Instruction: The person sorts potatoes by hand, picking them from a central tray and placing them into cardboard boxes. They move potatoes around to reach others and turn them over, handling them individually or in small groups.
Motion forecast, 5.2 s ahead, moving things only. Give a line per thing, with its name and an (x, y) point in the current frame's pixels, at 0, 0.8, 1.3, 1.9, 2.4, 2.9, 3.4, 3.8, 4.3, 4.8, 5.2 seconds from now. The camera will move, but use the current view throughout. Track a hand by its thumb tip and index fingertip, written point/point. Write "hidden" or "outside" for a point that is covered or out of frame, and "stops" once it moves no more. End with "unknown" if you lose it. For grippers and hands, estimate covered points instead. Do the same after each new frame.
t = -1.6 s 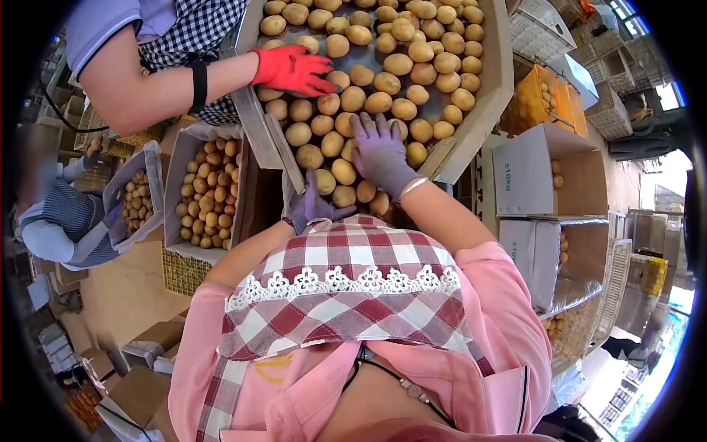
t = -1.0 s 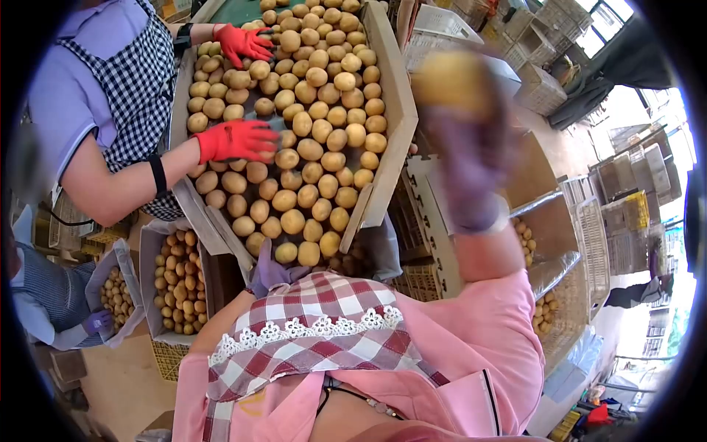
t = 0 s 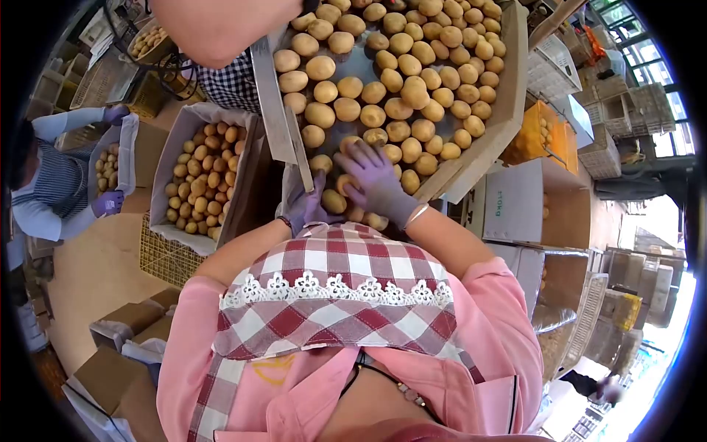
small tan potato: hidden hidden hidden hidden hidden hidden hidden (389, 103) (458, 130) hidden hidden
left hand: (318, 170)/(338, 184) (324, 150)/(345, 164) (320, 154)/(340, 164) (310, 148)/(329, 161) (308, 145)/(330, 159) (296, 143)/(327, 155) (310, 132)/(337, 149) (312, 158)/(319, 162) (322, 133)/(338, 155) (331, 133)/(350, 153) (306, 145)/(319, 160)
right hand: (345, 187)/(340, 156) (600, 126)/(618, 105) (479, 81)/(493, 68) (336, 144)/(335, 123) (350, 120)/(379, 91) (313, 163)/(306, 135) (550, 180)/(573, 185) (387, 108)/(393, 107) (453, 136)/(464, 117) (559, 253)/(569, 259) (395, 107)/(414, 95)

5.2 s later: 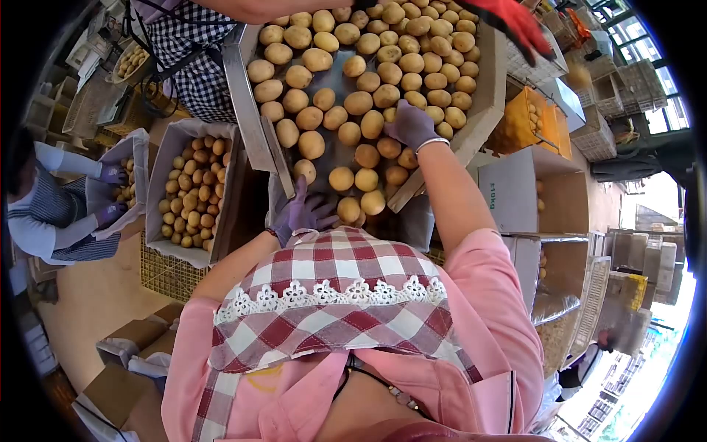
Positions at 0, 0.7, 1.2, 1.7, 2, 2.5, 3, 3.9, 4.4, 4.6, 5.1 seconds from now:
left hand: (300, 174)/(316, 186) (327, 183)/(334, 183) (300, 176)/(323, 182) (300, 170)/(330, 179) (315, 180)/(331, 183) (303, 166)/(334, 176) (307, 165)/(339, 181) (310, 161)/(342, 172) (322, 170)/(335, 181) (311, 173)/(326, 187) (308, 170)/(331, 186)
right hand: (386, 126)/(403, 112) (522, 118)/(540, 110) (319, 193)/(310, 170) (328, 193)/(336, 148) (341, 166)/(343, 142) (311, 163)/(300, 142) (565, 176)/(579, 176) (497, 137)/(525, 126) (379, 105)/(406, 83) (305, 168)/(300, 131) (329, 150)/(349, 117)

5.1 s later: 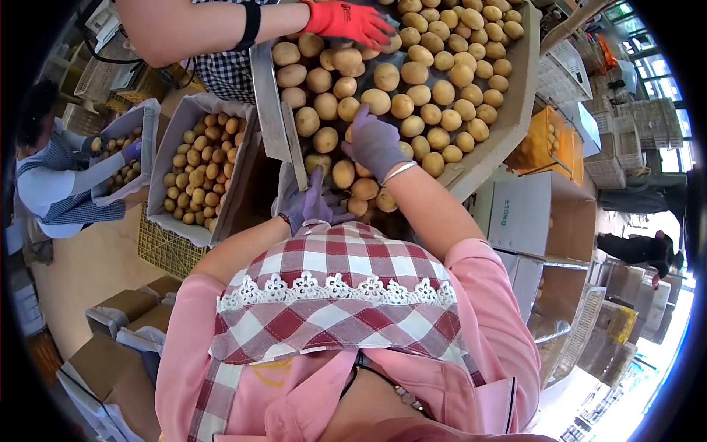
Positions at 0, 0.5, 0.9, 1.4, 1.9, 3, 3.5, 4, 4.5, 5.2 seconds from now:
rough tan potato: hidden hidden hidden hidden hidden hidden hidden hidden (386, 127) (487, 223)
left hand: (320, 162)/(341, 180) (327, 155)/(349, 167) (322, 163)/(346, 190) (331, 154)/(355, 177) (324, 161)/(348, 184) (320, 164)/(332, 177) (336, 165)/(354, 190) (320, 159)/(343, 181) (317, 173)/(327, 181) (419, 171)/(423, 132)
right hand: (345, 144)/(369, 113) (577, 203)/(596, 208) (361, 114)/(368, 104) (502, 159)/(527, 142) (427, 129)/(441, 120) (384, 158)/(391, 131) (378, 88)/(385, 83) (349, 144)/(357, 127) (381, 136)/(393, 117) (503, 217)/(495, 197)

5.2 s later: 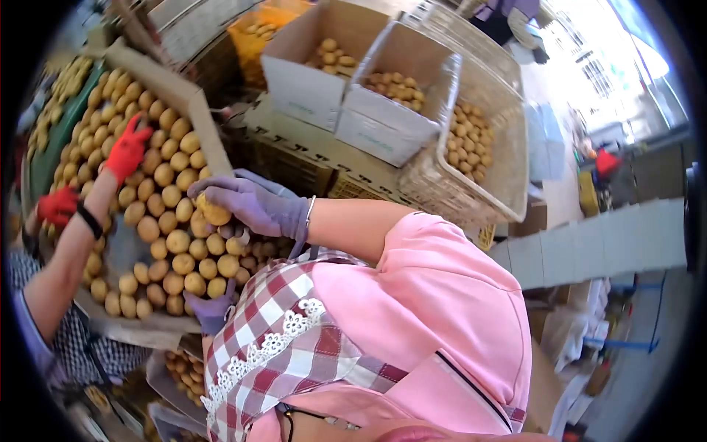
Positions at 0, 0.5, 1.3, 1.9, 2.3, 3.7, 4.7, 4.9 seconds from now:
rough tan potato: (214, 208) (271, 207) hidden hidden hidden hidden hidden hidden
left hand: (191, 240)/(166, 223) (140, 23)/(157, 12) (195, 293)/(211, 278) (197, 302)/(222, 279) (187, 300)/(213, 274) (195, 303)/(221, 280) (188, 297)/(220, 271) (190, 297)/(219, 271)
right hand: (206, 192)/(193, 195) (260, 218)/(250, 189) (166, 239)/(147, 212) (171, 285)/(152, 269) (218, 72)/(222, 39) (174, 284)/(157, 259) (310, 25)/(317, 5) (213, 92)/(205, 77)

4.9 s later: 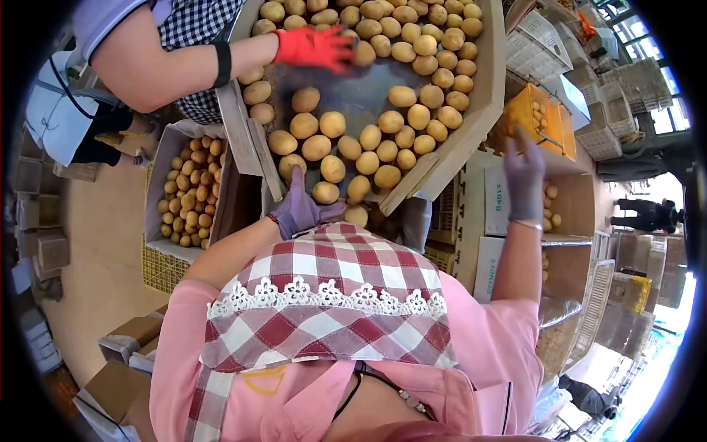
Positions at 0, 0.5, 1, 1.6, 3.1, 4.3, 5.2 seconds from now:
left hand: (297, 163)/(331, 182) (293, 169)/(328, 189) (294, 170)/(321, 183) (299, 180)/(320, 187) (294, 177)/(318, 187) (285, 173)/(315, 184) (308, 167)/(325, 178)
right hand: (508, 140)/(518, 127) (430, 141)/(429, 107) (392, 128)/(391, 109) (361, 128)/(361, 103) (329, 108)/(353, 80) (330, 115)/(333, 90) (389, 122)/(405, 98)

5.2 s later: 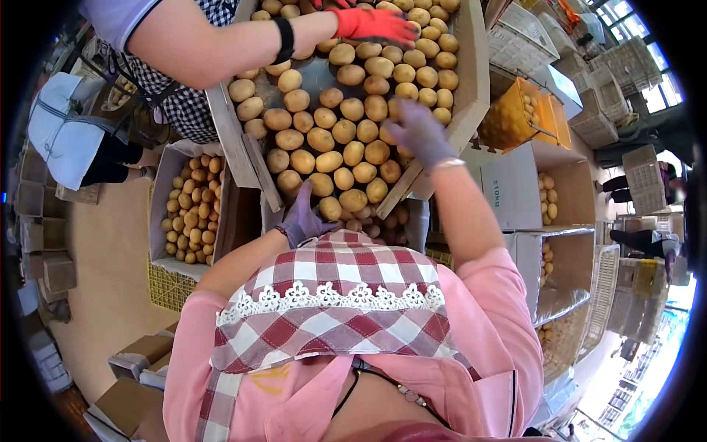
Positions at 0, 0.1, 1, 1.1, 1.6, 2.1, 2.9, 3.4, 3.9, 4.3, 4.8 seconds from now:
left hand: (309, 176)/(326, 187) (308, 185)/(324, 190) (297, 179)/(321, 189) (301, 188)/(317, 195) (299, 174)/(320, 183) (292, 175)/(313, 188) (304, 191)/(315, 193) (292, 185)/(320, 194) (299, 174)/(325, 191) (293, 181)/(317, 194) (292, 179)/(320, 193)
right hand: (384, 127)/(397, 103) (321, 148)/(335, 108) (327, 202)/(320, 172) (359, 150)/(361, 136) (337, 127)/(331, 103) (340, 126)/(338, 100) (363, 120)/(361, 100) (338, 143)/(342, 109) (416, 116)/(417, 98) (338, 134)/(351, 100) (459, 98)/(476, 88)

